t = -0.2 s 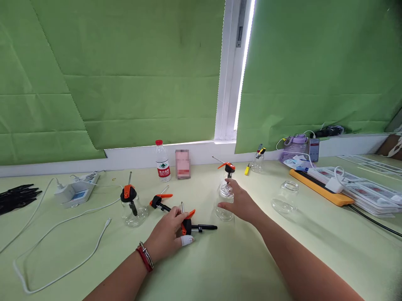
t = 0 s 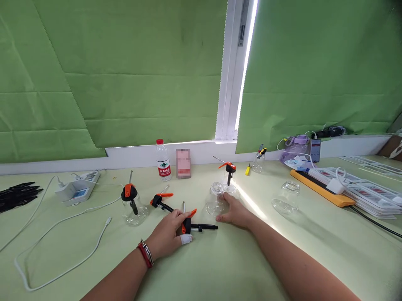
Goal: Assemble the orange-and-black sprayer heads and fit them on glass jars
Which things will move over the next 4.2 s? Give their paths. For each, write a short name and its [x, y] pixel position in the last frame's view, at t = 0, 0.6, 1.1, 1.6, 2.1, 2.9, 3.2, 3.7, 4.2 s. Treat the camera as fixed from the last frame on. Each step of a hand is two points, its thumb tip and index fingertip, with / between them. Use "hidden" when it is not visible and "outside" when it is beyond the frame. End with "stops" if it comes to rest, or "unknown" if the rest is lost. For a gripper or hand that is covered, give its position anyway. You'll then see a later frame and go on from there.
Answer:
orange-and-black sprayer head: [192, 225] [181, 210] [175, 205] [186, 215] [183, 217] [186, 223] [185, 226] [184, 222] [184, 222]
clear glass jar: [216, 201] [220, 199] [225, 197] [209, 213] [206, 214] [209, 224] [209, 227] [207, 223] [207, 222]
left hand: [191, 238]/[194, 212] [183, 218]/[182, 204] [179, 211]/[175, 198] [188, 225]/[187, 206] [190, 226]/[185, 212] [195, 237]/[194, 213] [195, 240]/[193, 216] [193, 236]/[192, 211] [193, 235]/[191, 210]
right hand: [218, 218]/[219, 200] [225, 215]/[222, 197] [232, 198]/[228, 187] [217, 209]/[211, 199] [214, 222]/[208, 199] [213, 202]/[208, 214] [214, 200]/[205, 218] [214, 200]/[206, 218] [214, 202]/[206, 207]

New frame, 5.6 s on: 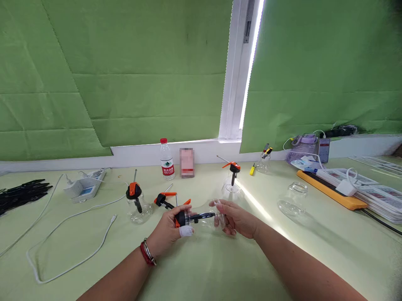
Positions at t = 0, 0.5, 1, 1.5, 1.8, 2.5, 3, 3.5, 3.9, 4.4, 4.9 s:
orange-and-black sprayer head: [187, 217] [187, 219] [184, 215] [185, 216] [184, 214] [188, 219] [189, 217] [219, 182] [225, 176] stops
clear glass jar: [209, 217] [208, 218] [205, 210] [206, 210] [205, 209] [211, 220] [205, 222] [218, 196] [223, 190] stops
orange-and-black sprayer head: [163, 200] [163, 200] [163, 200] [163, 200] [163, 200] [163, 200] [163, 200] [163, 201] [172, 210] [180, 217] [184, 219]
clear glass jar: [293, 199] [293, 199] [293, 199] [293, 199] [293, 199] [293, 199] [293, 199] [293, 199] [293, 199] [293, 199] [273, 194]
left hand: [195, 229]/[193, 206] [195, 232]/[193, 207] [194, 225]/[191, 205] [194, 227]/[191, 205] [194, 225]/[191, 205] [197, 231]/[194, 207] [196, 230]/[185, 196] [169, 218]/[178, 206] [182, 223]/[190, 219] [180, 215]/[182, 205] [187, 229]/[188, 209]
right hand: [216, 204]/[209, 206] [218, 199]/[210, 213] [217, 210]/[211, 194] [216, 212]/[210, 200] [216, 206]/[208, 203] [214, 206]/[210, 212] [206, 241]/[200, 206] [215, 202]/[219, 192] [220, 194]/[229, 184] [255, 179]/[265, 173] [261, 186]/[271, 180]

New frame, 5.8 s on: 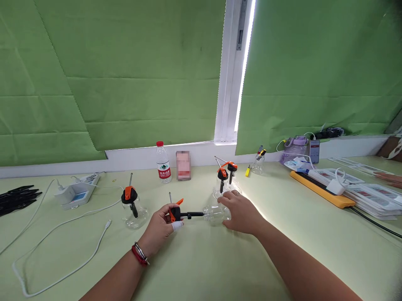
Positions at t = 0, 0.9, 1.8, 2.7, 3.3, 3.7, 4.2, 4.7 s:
orange-and-black sprayer head: [180, 214] [186, 225] [179, 218] [182, 223] [178, 217] stops
clear glass jar: [219, 214] [206, 225] [202, 215] [206, 221] [202, 212] [201, 213] [204, 219] [203, 217]
left hand: [185, 222]/[180, 207] [196, 235]/[187, 219] [189, 230]/[187, 212] [191, 235]/[191, 213] [188, 225]/[187, 210] stops
right hand: [227, 221]/[218, 205] [208, 235]/[205, 217] [213, 227]/[206, 198] [217, 200]/[205, 209] [213, 219]/[207, 197] [214, 219]/[207, 196] [213, 206]/[204, 203] [213, 204]/[205, 204]

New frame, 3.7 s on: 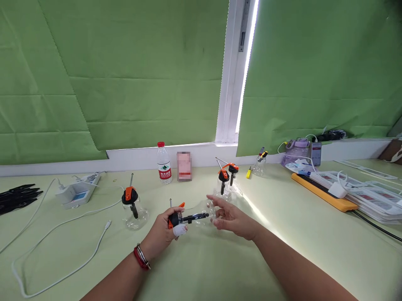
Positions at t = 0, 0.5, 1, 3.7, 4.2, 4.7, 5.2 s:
orange-and-black sprayer head: [179, 219] [181, 221] [181, 221] [252, 183] stops
clear glass jar: [202, 215] [205, 221] [204, 219] [251, 198] stops
orange-and-black sprayer head: [130, 198] [130, 198] [130, 198] hidden [167, 202] [181, 225] [178, 233]
clear glass jar: [136, 217] [136, 217] [136, 217] hidden [172, 225] [181, 264] [174, 274]
small metal nozzle tip: [133, 174] [133, 174] [133, 174] hidden [177, 177] [212, 209] [206, 221]
right hand: [215, 221]/[208, 198] [214, 208]/[205, 204] [214, 206]/[206, 205] [249, 202]/[246, 186] [252, 182]/[277, 167] [213, 202]/[214, 216] [203, 218]/[207, 224]

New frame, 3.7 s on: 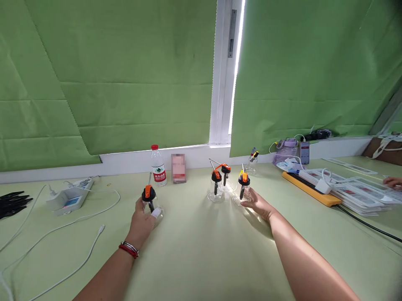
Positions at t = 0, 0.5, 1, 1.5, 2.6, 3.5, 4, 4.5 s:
orange-and-black sprayer head: hidden [160, 204] [173, 226] [171, 234] [170, 232] [170, 232] [167, 228] [163, 224]
clear glass jar: hidden [165, 227] [173, 264] [167, 275] [169, 273] [168, 273] [174, 259] [178, 241]
small metal nozzle tip: hidden [169, 179] [205, 209] [199, 221] [198, 218] stops
right hand: [240, 201]/[238, 185] [241, 181]/[264, 166] [205, 202]/[206, 216] [195, 218]/[200, 224] [195, 213]/[198, 219] [196, 215]/[198, 219] [200, 218]/[197, 223] [201, 208]/[201, 218]

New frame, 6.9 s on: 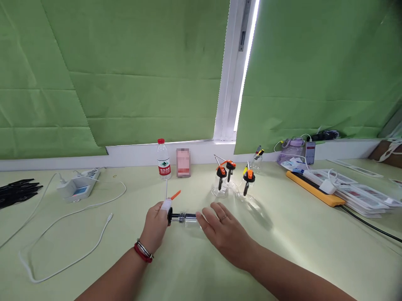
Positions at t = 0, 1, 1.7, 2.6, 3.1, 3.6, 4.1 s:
orange-and-black sprayer head: [171, 217] [179, 221] [183, 216] [188, 219] stops
clear glass jar: [197, 222] [250, 204] stops
left hand: [171, 201]/[167, 215] [178, 203]/[175, 218] [190, 216]/[185, 216] [192, 220]/[186, 227] stops
right hand: [210, 233]/[197, 215] [221, 229]/[217, 215] [200, 214]/[198, 221] [201, 218]/[196, 214] stops

